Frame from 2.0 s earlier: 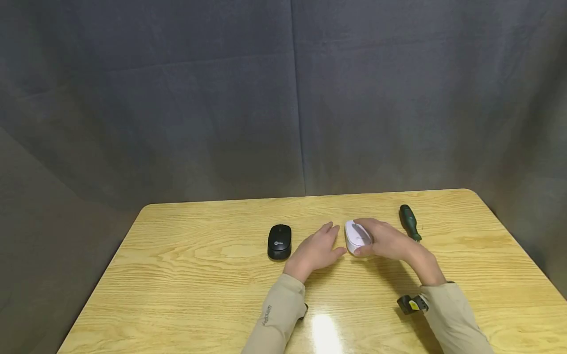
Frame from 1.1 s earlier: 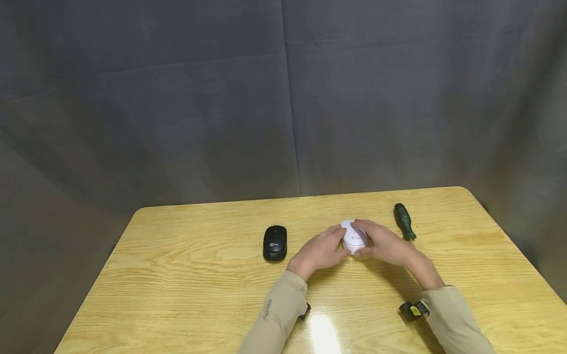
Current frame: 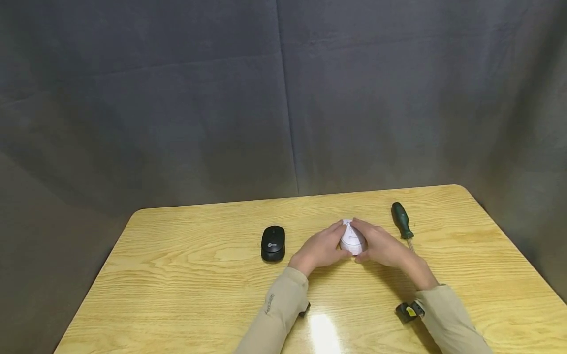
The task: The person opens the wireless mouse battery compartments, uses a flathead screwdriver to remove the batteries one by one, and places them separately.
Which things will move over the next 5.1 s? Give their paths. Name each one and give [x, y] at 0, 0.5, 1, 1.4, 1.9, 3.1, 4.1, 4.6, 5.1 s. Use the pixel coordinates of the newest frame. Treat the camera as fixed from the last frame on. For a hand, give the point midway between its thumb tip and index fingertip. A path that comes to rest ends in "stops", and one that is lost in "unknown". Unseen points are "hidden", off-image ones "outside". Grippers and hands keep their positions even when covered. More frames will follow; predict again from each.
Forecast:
white wireless mouse: [352, 237] [351, 238] [351, 236] [350, 232] [350, 228] [347, 227] [348, 229] [351, 233] [353, 237]
white battery cover: hidden hidden hidden hidden hidden [349, 213] [350, 214] [353, 211] [371, 203]
left hand: [347, 234] [345, 235] [345, 235] [344, 229] [345, 227] [339, 213] [341, 212] [343, 214] [346, 217]
right hand: [349, 236] [349, 237] [349, 234] [350, 226] [349, 223] [348, 211] [349, 210] [351, 209] [368, 201]

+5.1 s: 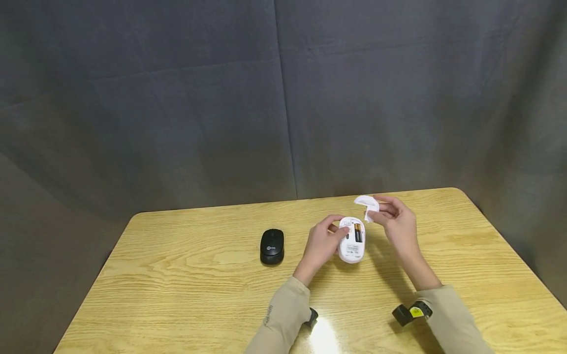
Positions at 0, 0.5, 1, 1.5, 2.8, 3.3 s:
white wireless mouse: [352, 240] [343, 231] [339, 227] [337, 227] [333, 226] [331, 226]
white battery cover: [369, 206] [370, 220] [365, 237] [365, 243] stops
black and copper batteries: [358, 233] [348, 223] [343, 220] [343, 219] [338, 219] [335, 217]
left hand: [345, 220] [335, 213] [330, 210] [329, 210] [325, 210] [322, 208]
right hand: [366, 204] [367, 213] [362, 232] [363, 237] [394, 216] [397, 228]

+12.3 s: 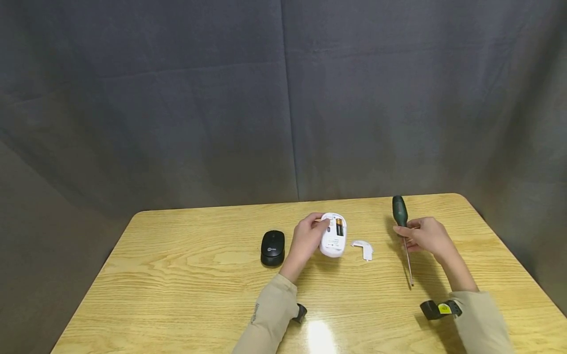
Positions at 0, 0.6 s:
right hand: [391, 229] [396, 240]

